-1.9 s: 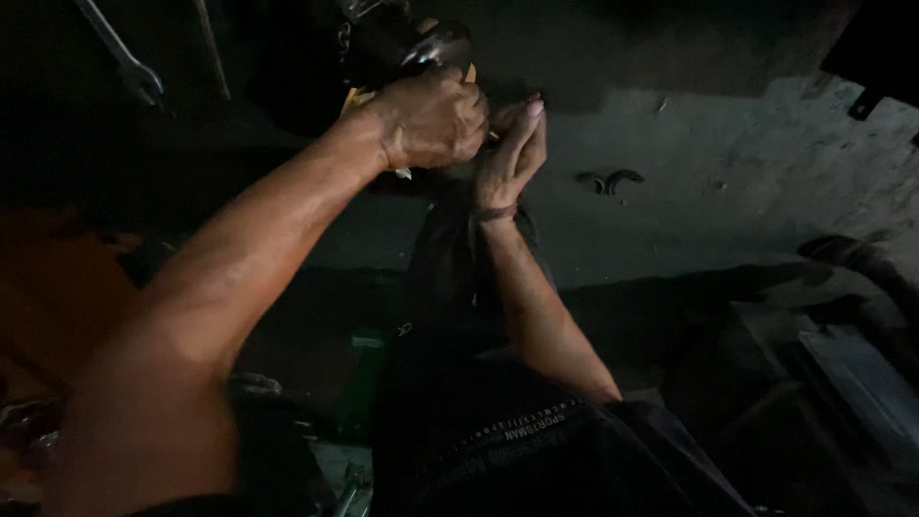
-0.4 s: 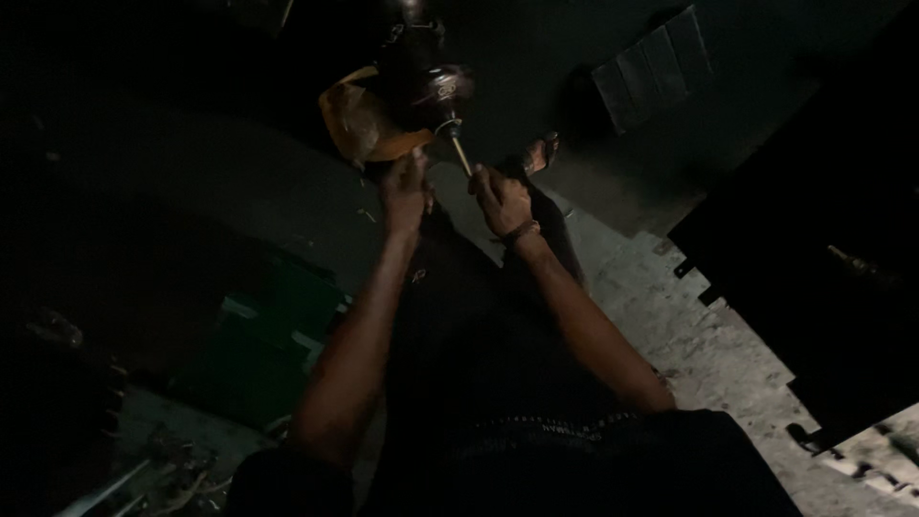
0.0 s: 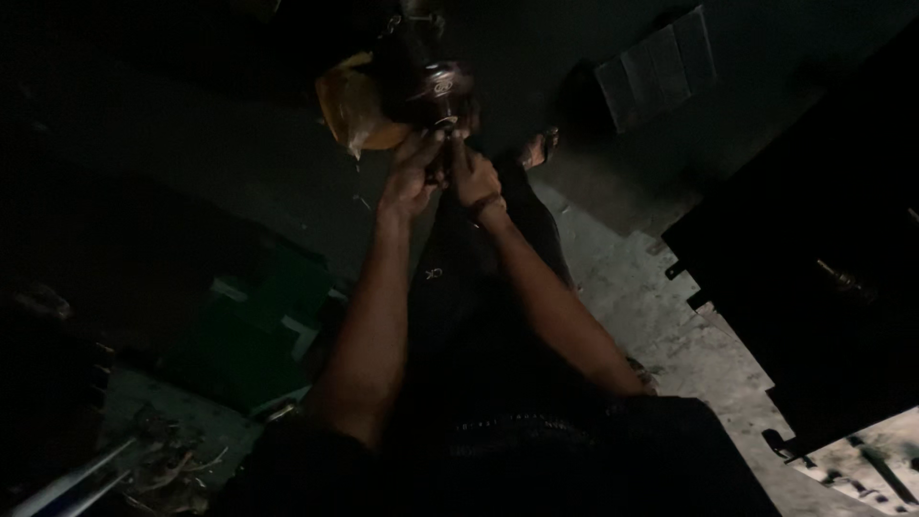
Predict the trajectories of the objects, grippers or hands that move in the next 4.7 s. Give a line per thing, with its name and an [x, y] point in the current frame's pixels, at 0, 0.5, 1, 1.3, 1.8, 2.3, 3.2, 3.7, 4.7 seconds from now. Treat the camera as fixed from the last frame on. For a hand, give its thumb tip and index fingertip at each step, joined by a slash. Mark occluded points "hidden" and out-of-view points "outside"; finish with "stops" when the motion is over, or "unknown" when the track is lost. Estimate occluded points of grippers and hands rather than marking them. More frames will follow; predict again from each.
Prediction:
small dark round cap: [447, 155] [461, 150] [462, 155] [464, 166] [474, 169] [464, 192] [718, 249] [789, 234] [671, 28]
left hand: [438, 137]/[447, 136] [465, 140]/[457, 138] [463, 151]/[466, 149] [462, 155]/[472, 153] [467, 144]/[454, 130] [447, 167]/[452, 165] [642, 192]/[647, 213] [775, 215]/[766, 209] [611, 14]/[607, 1]
right hand: [458, 153]/[454, 146] [475, 191]/[475, 160] [480, 195]/[476, 167] [464, 204]/[485, 186] [474, 199]/[486, 187] [458, 200]/[477, 170] [682, 249]/[711, 228] [757, 236]/[804, 214] [651, 8]/[655, 15]

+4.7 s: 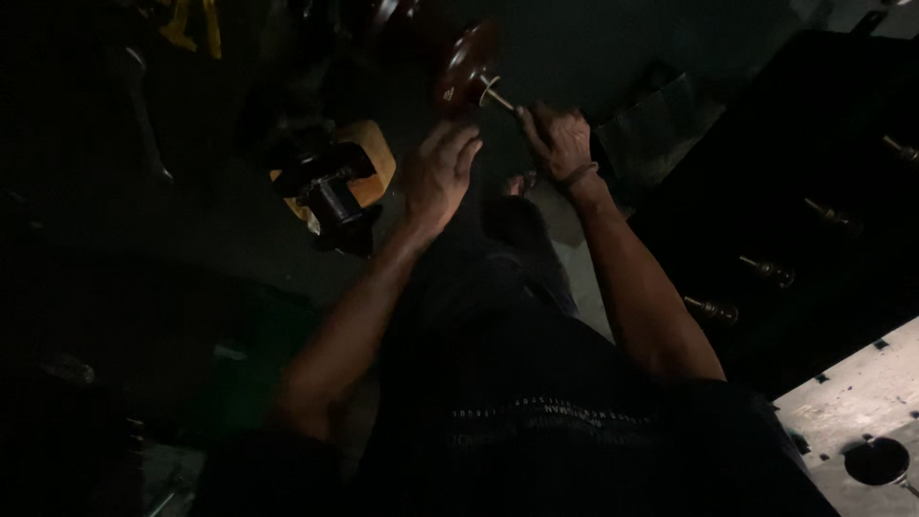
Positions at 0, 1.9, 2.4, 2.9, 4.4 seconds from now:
small dark round cap: [543, 126] [545, 149] [523, 142] [525, 137] [544, 109]
left hand: [479, 146]/[476, 133] [488, 130]/[479, 133] [492, 68]/[509, 83] [499, 114]/[524, 105] [519, 108]/[528, 97]
right hand: [523, 115]/[530, 115] [518, 152]/[543, 141] [521, 141]/[536, 133] [513, 139]/[518, 129] [551, 119]/[565, 108]

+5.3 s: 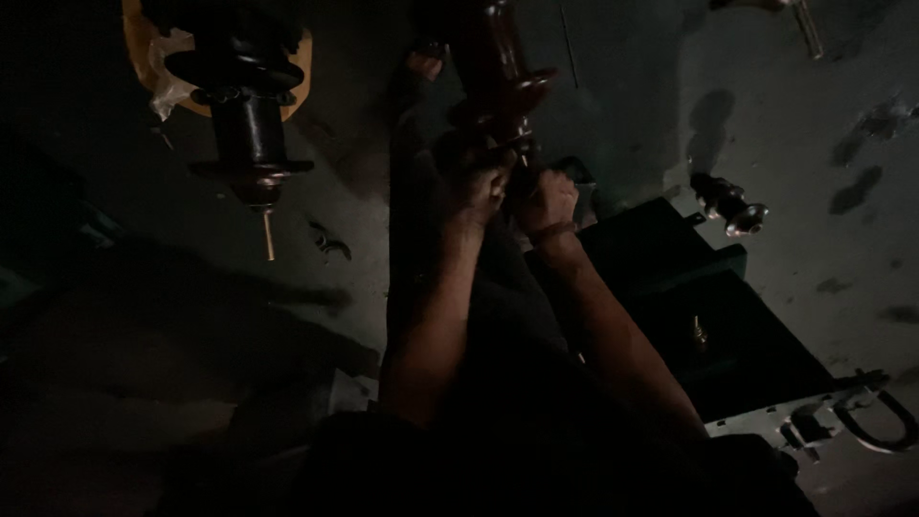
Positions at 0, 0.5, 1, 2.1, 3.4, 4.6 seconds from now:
small dark round cap: [523, 178] [514, 174] [577, 209] [688, 135] [690, 79] [687, 64]
left hand: [490, 155]/[501, 161] [507, 138]/[488, 120] [576, 185]/[604, 187] outside [702, 36]/[693, 55] [683, 55]/[681, 44]
right hand: [523, 176]/[536, 184] [514, 178]/[524, 179] [559, 218]/[592, 194] [726, 114]/[697, 113] [708, 72]/[699, 47] [719, 75]/[697, 55]

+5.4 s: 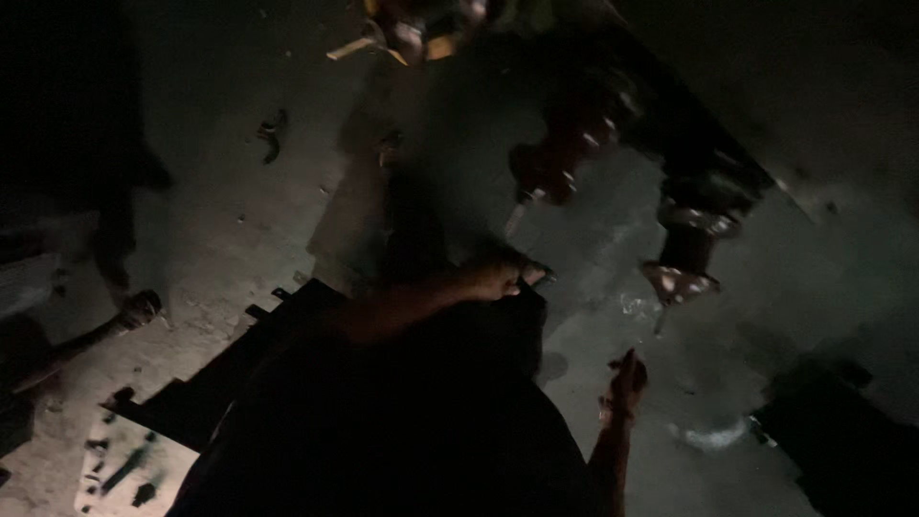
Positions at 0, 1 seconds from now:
left hand: [526, 289]/[524, 279] [297, 49]/[299, 56]
right hand: [633, 349]/[617, 360] [317, 78]/[325, 76]

